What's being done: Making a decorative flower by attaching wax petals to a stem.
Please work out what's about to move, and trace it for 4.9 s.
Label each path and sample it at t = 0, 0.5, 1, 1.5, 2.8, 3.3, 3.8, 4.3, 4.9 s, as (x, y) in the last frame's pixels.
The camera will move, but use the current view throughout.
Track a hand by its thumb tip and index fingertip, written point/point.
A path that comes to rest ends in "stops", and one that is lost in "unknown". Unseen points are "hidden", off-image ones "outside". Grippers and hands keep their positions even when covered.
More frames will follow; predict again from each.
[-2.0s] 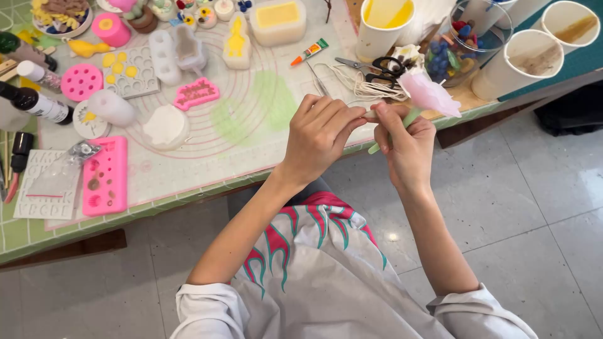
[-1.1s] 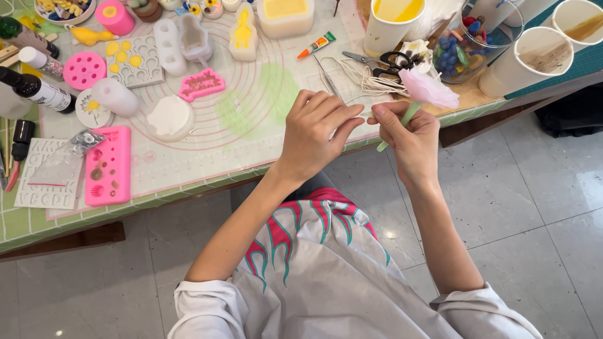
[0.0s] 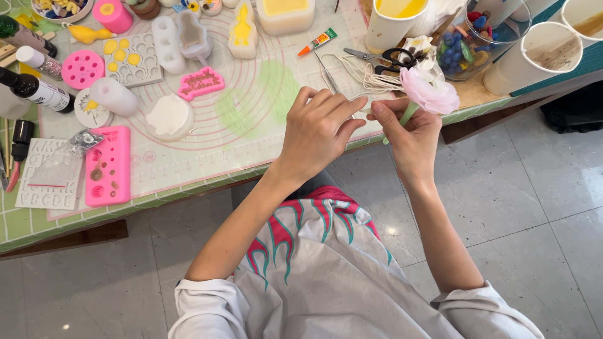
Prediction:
pink wax flower with green stem: (425, 94) (418, 98) (416, 101) (420, 97) (450, 77) (447, 64) (453, 50) (448, 56) (446, 47)
left hand: (365, 123)/(365, 101) (362, 119)/(360, 112) (364, 120)/(360, 113) (367, 110)/(371, 105) outside outside outside outside outside
right hand: (377, 106)/(376, 109) (372, 111)/(373, 106) (372, 113)/(375, 106) (380, 104)/(382, 99) (439, 89)/(431, 85) (438, 80)/(432, 72) (451, 72)/(437, 63) (447, 77)/(433, 69) (448, 69)/(434, 63)

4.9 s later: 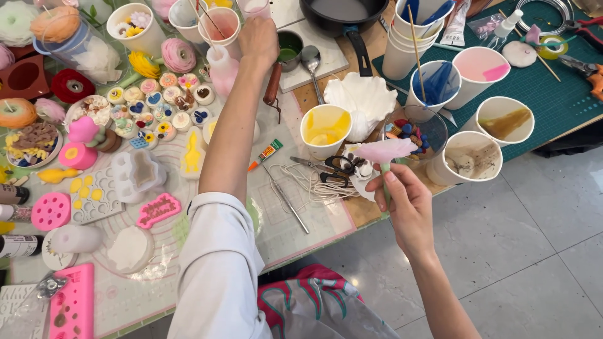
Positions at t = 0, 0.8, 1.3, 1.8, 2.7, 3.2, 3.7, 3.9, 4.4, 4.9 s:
pink wax flower with green stem: (385, 154) (342, 147) (311, 171) (309, 183) (316, 197) (314, 202) (314, 204) (314, 204) (312, 203) (317, 201)
small pale green wax petal: hidden (318, 167) (308, 196) hidden hidden hidden hidden hidden hidden hidden
left hand: (269, 41)/(267, 34) (308, 167)/(308, 160) (302, 198)/(295, 191) (302, 220)/(295, 217) (306, 242)/(293, 216) (308, 239)/(294, 217) (311, 244)/(298, 220) (316, 242)/(299, 216) (305, 234)/(296, 218) (307, 240)/(290, 215)
right hand: (391, 175)/(378, 168) (358, 170)/(334, 166) (318, 194)/(302, 194) (321, 204)/(311, 213) (330, 212)/(315, 221) (329, 217)/(314, 225) (336, 217)/(310, 226) (339, 218)/(315, 229) (324, 225)/(306, 224) (325, 222)/(313, 219)

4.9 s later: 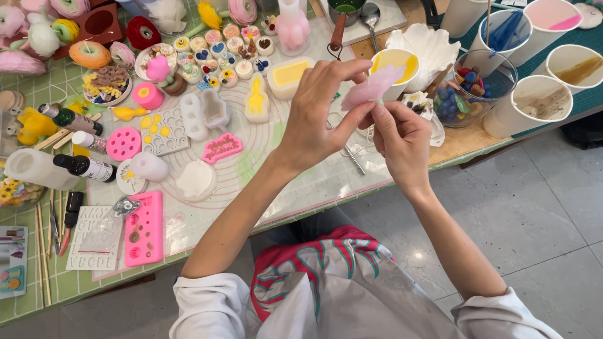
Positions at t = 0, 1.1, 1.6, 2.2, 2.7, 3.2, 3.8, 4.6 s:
pink wax flower with green stem: (374, 89) (393, 83) (442, 50) outside (490, 26) (490, 50) (493, 29) (408, 35)
left hand: (369, 107)/(363, 64) (342, 74)/(345, 68) outside outside outside outside outside outside
right hand: (380, 108)/(367, 111) (400, 99)/(383, 105) (431, 66)/(417, 62) outside (461, 26)/(463, 22) (475, 33)/(463, 40) (476, 15)/(461, 27) (410, 49)/(388, 61)

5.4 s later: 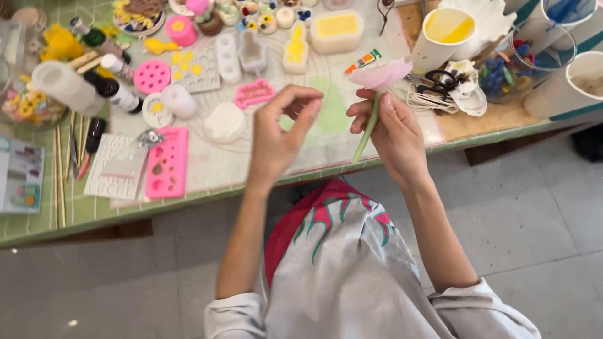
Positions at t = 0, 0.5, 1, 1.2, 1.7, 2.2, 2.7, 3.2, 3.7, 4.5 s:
pink wax flower with green stem: (381, 82) (373, 101) (394, 94) (431, 75) (408, 92) (405, 84) (390, 92) (372, 112) (410, 110) (407, 110)
small pale green wax petal: hidden hidden hidden hidden hidden hidden hidden (329, 143) (358, 140) (357, 140)
left hand: (320, 102)/(321, 94) (367, 130)/(345, 96) (291, 101)/(277, 82) (229, 101)/(221, 90) (254, 126)/(256, 116) (266, 158)/(268, 148) (263, 153)/(268, 141) (319, 143)/(315, 122) (350, 142)/(341, 124) (354, 143)/(340, 120)
right hand: (390, 92)/(361, 95) (383, 114)/(362, 124) (403, 104)/(385, 117) (434, 88)/(416, 92) (408, 105)/(395, 104) (412, 97)/(397, 101) (389, 111)/(376, 114) (342, 141)/(336, 130) (366, 132)/(363, 133) (366, 135)/(363, 131)

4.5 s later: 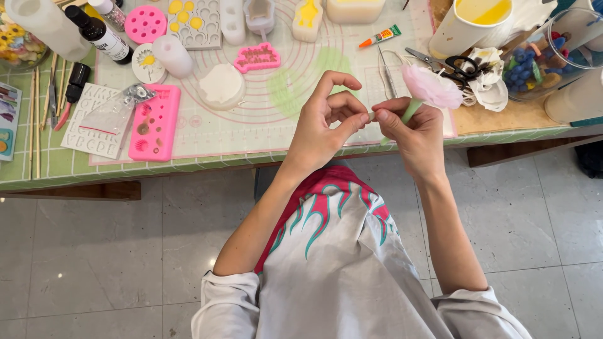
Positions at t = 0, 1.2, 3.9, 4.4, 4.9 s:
pink wax flower with green stem: (429, 90) (429, 82) (463, 63) (454, 66) (430, 82)
small pale green wax petal: (370, 116) hidden hidden (458, 75) (441, 101)
left hand: (367, 118)/(357, 90) (371, 97)/(374, 91) outside (447, 77)/(465, 58) (423, 95)/(451, 86)
right hand: (380, 112)/(377, 108) (389, 106)/(385, 104) (467, 77)/(437, 83) (458, 93)/(444, 104) (431, 109)/(396, 112)

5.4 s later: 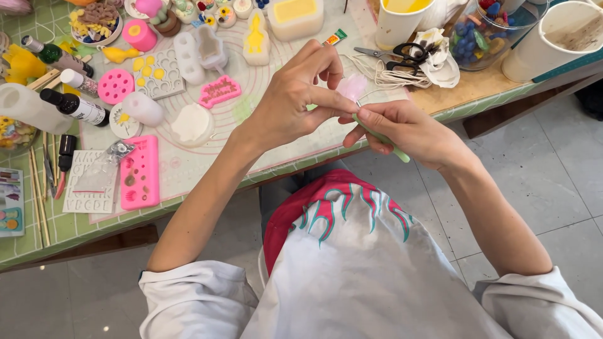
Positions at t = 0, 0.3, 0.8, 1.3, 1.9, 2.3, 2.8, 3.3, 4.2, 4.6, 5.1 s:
pink wax flower with green stem: (352, 92) (351, 92) (350, 90) (350, 92) (343, 100) (351, 98) (351, 103) (353, 108) (352, 97) (355, 96) (373, 93)
left hand: (343, 113)/(357, 109) (341, 112)/(352, 111) (338, 111)/(334, 105) (338, 105)/(336, 71) (346, 110)/(332, 76) (344, 122)/(323, 92) (344, 118)/(324, 93) (343, 125)/(328, 99) (349, 115)/(324, 76) (324, 113)/(309, 90) (198, 95)/(191, 88)
right hand: (360, 112)/(340, 125) (356, 115)/(341, 127) (348, 115)/(345, 125) (355, 108)/(346, 122) (352, 116)/(341, 125) (360, 110)/(338, 118) (360, 115)/(339, 129) (356, 123)/(335, 126) (357, 113)/(331, 109) (357, 115)/(349, 109) (365, 111)/(360, 103)

